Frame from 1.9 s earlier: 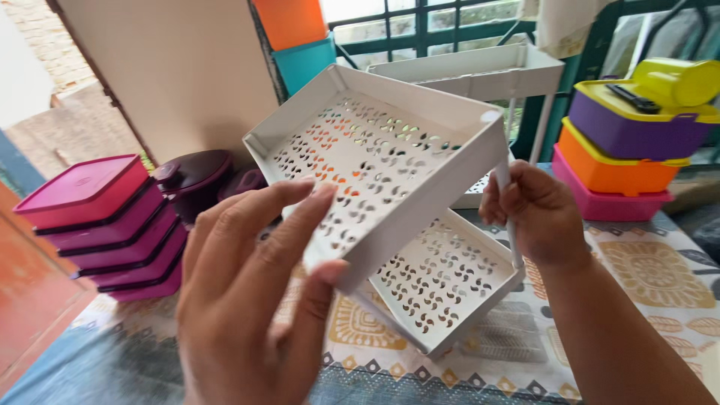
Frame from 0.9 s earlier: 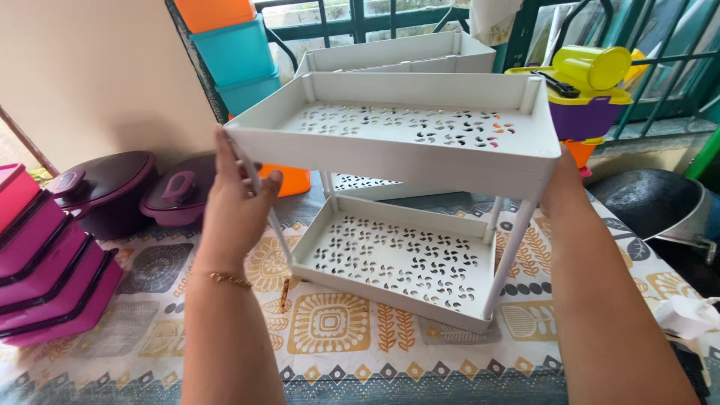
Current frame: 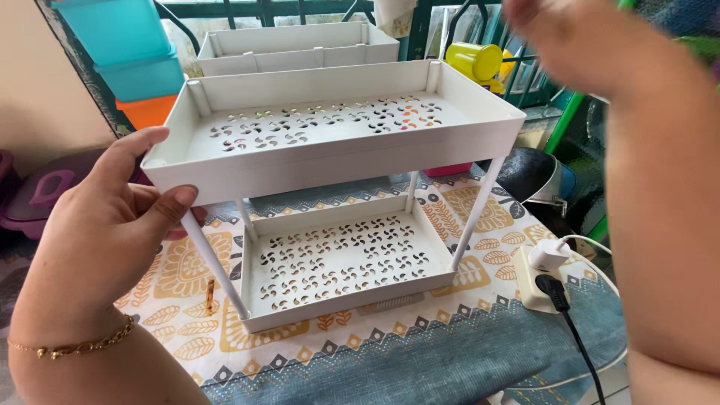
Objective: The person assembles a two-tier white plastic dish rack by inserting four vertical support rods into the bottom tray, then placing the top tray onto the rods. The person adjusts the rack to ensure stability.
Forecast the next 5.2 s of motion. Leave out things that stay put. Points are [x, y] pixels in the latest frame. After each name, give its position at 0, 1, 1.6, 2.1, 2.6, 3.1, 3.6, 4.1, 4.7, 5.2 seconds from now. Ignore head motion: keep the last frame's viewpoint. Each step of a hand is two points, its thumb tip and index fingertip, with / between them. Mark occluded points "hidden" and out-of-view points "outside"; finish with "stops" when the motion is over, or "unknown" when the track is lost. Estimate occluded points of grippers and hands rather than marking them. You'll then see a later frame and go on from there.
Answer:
two-tier white plastic dish rack: [335, 189] [341, 183] [334, 189] [321, 187] [299, 184] [309, 177] [296, 183] [314, 183] [328, 184] [324, 195]
left hand: [192, 194]/[156, 141] [200, 188]/[163, 134] [202, 191]/[170, 136] [223, 208]/[199, 147] [234, 227]/[234, 223] [227, 221]/[241, 223] [230, 221]/[241, 224] [229, 220]/[241, 223] [229, 217]/[239, 220] [197, 237]/[209, 226]
right hand: [493, 34]/[508, 40] [434, 85]/[420, 48] [433, 78]/[415, 37] [422, 97]/[409, 59] [161, 89]/[156, 56] [83, 164]/[30, 74] [86, 163]/[36, 99] [115, 173]/[89, 98] [128, 162]/[42, 52] [155, 196]/[186, 197]

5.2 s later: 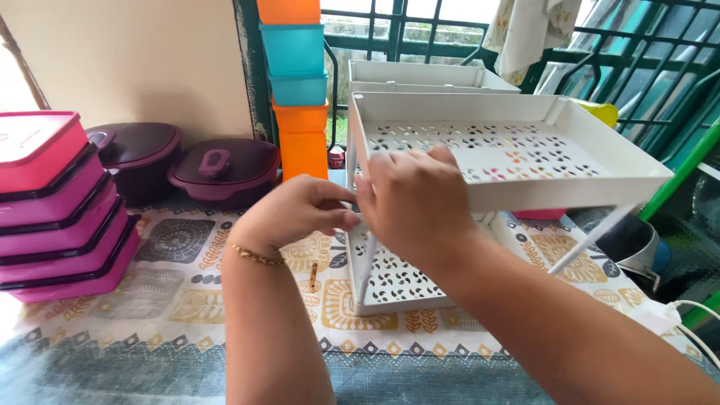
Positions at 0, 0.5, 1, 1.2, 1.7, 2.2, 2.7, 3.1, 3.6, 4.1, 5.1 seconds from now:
two-tier white plastic dish rack: [472, 202] [455, 222] [459, 245] [478, 233] [508, 213] [513, 215] [515, 219] [505, 220] [506, 222] [508, 227] [473, 208]
left hand: [352, 215]/[356, 208] [342, 187]/[321, 136] [369, 223]/[374, 151] [404, 222]/[418, 148] [465, 226]/[493, 149] [468, 227]/[490, 148] [457, 217]/[462, 179] [455, 216]/[460, 183] [447, 218]/[457, 181] [439, 221]/[456, 167] [366, 169]/[343, 134]
right hand: [357, 175]/[377, 181] [425, 244]/[445, 243] [540, 279]/[535, 258] [590, 252]/[580, 234] [642, 206]/[635, 188] [598, 97]/[608, 72] [434, 187]/[414, 117] [431, 207]/[408, 140] [432, 193]/[410, 115] [448, 157]/[426, 78] [567, 231]/[574, 229]

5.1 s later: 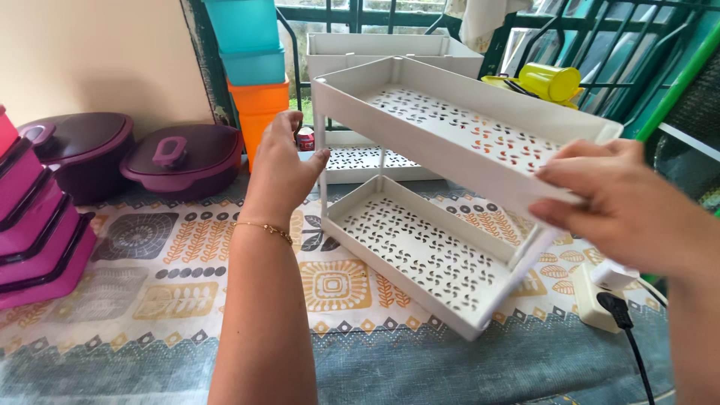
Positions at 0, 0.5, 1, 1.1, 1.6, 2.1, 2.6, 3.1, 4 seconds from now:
two-tier white plastic dish rack: [439, 186] [449, 166] [466, 170] [470, 170] [467, 165] [470, 167] [472, 166] [471, 166] [469, 174]
left hand: [329, 151]/[302, 115] [369, 182]/[369, 186] [398, 194]/[396, 198] [398, 192]/[397, 196] [399, 192]/[392, 197] [398, 192]/[393, 197] [399, 191]/[393, 195] [398, 190]/[390, 198] [387, 184]/[383, 194]
right hand: [531, 203]/[537, 200] [589, 134]/[589, 114] unknown

